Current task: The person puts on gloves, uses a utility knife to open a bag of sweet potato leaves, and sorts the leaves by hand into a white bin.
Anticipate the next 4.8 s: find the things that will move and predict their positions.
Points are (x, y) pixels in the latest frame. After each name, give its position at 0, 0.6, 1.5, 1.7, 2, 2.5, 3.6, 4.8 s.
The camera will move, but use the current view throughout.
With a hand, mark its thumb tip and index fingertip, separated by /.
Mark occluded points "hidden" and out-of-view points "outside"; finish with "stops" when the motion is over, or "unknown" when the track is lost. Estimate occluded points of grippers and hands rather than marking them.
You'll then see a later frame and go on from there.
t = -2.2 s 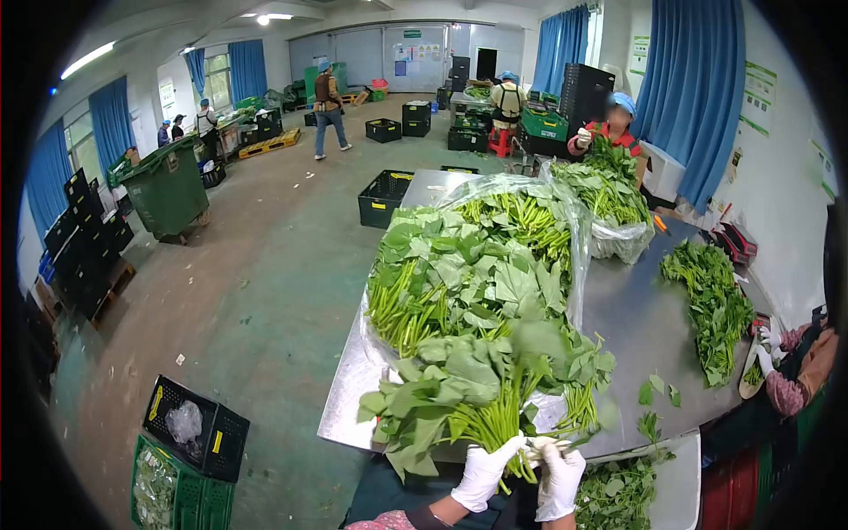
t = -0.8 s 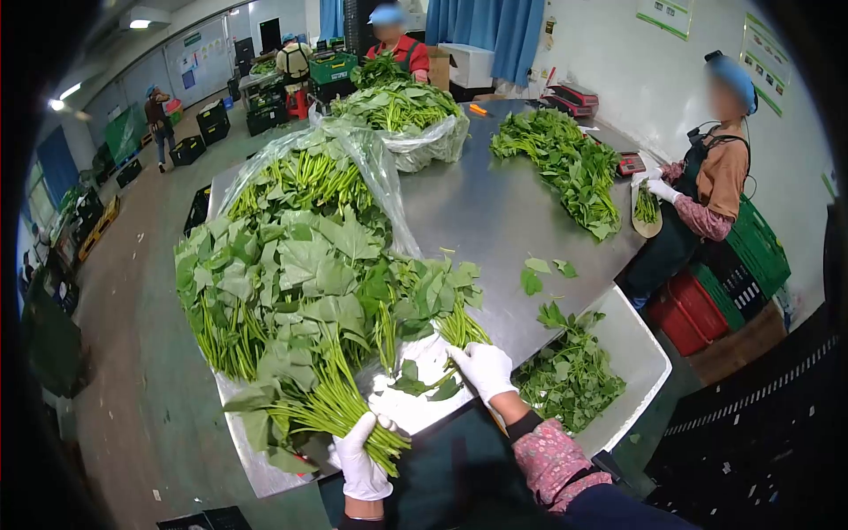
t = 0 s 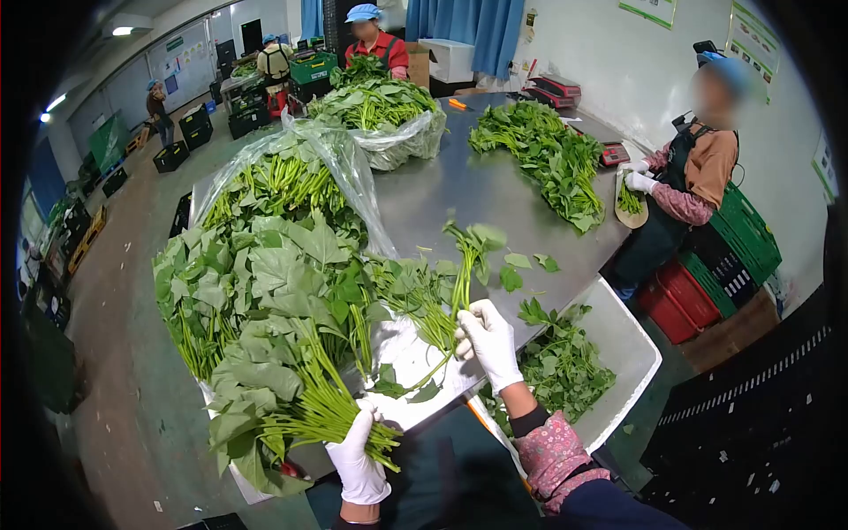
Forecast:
bunch of sweet potato leaves: (292, 395) (292, 375) (303, 390) (300, 388) (257, 372) (254, 328) (291, 385) (229, 418)
leafy sweet potato sprig: (468, 265) (357, 330) hidden hidden hidden hidden hidden hidden
left hand: (367, 412)/(363, 405) (364, 385)/(354, 378) (367, 436)/(359, 406) (369, 436)/(359, 405) (344, 422)/(320, 388) (338, 381)/(324, 346) (366, 413)/(366, 406) (292, 421)/(287, 418)
right hand: (462, 319)/(463, 315) (394, 388)/(389, 379) (370, 416)/(364, 407) (362, 410)/(354, 406) (381, 402)/(379, 388) (446, 294)/(447, 303) (367, 368)/(361, 370) (394, 328)/(397, 323)

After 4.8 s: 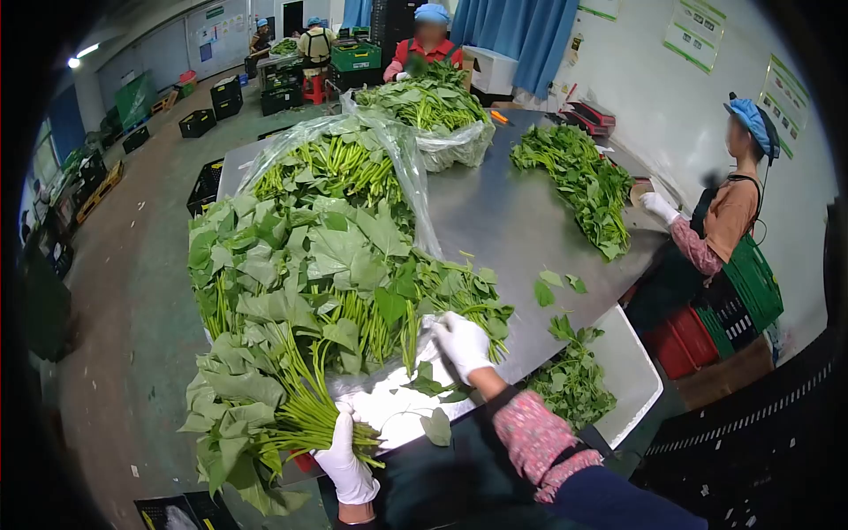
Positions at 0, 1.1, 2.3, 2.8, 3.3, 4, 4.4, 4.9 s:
bunch of sweet potato leaves: (272, 404) (327, 376) (344, 386) (343, 389) (342, 384) (336, 372) (329, 369) (325, 374)
leafy sweet potato sprig: hidden hidden (499, 295) (520, 279) (488, 270) (408, 339) hidden hidden
left hand: (344, 412)/(337, 408) (403, 407)/(396, 394) (416, 422)/(410, 406) (423, 411)/(417, 403) (420, 403)/(417, 401) (411, 402)/(403, 390) (407, 412)/(407, 397) (400, 401)/(398, 395)
right hand: (440, 327)/(442, 322) (423, 406)/(419, 392) (520, 326)/(512, 327) (516, 330)/(522, 329) (525, 320)/(517, 315) (434, 408)/(434, 397) (432, 420)/(430, 412) (449, 405)/(440, 389)

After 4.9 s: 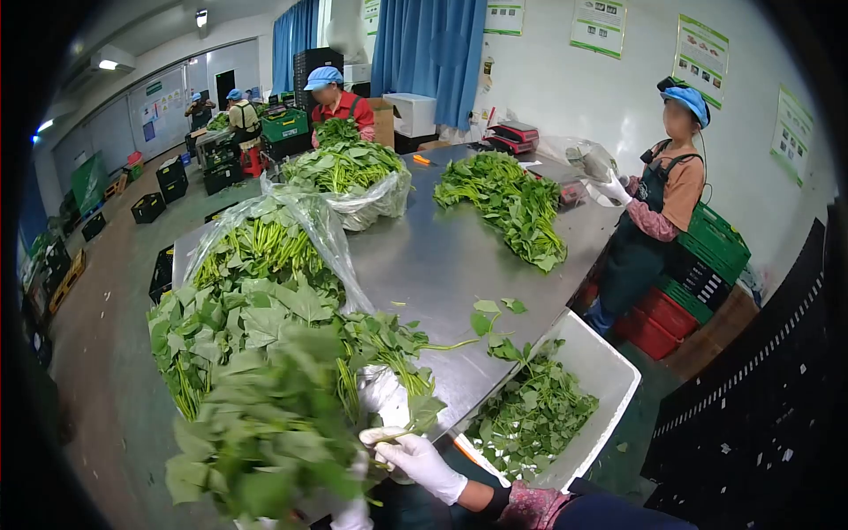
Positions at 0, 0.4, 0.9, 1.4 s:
bunch of sweet potato leaves: (272, 431) (306, 427) (281, 439) (271, 449)
thin sweet potato stem: (444, 346) (444, 346) (438, 345) (512, 323)
left hand: (341, 447)/(340, 442) (364, 451)/(353, 442) (334, 439)/(324, 436) (337, 446)/(329, 441)
right hand: (381, 444)/(372, 431) (402, 443)/(396, 438) (470, 347)/(468, 339) (503, 364)/(513, 356)

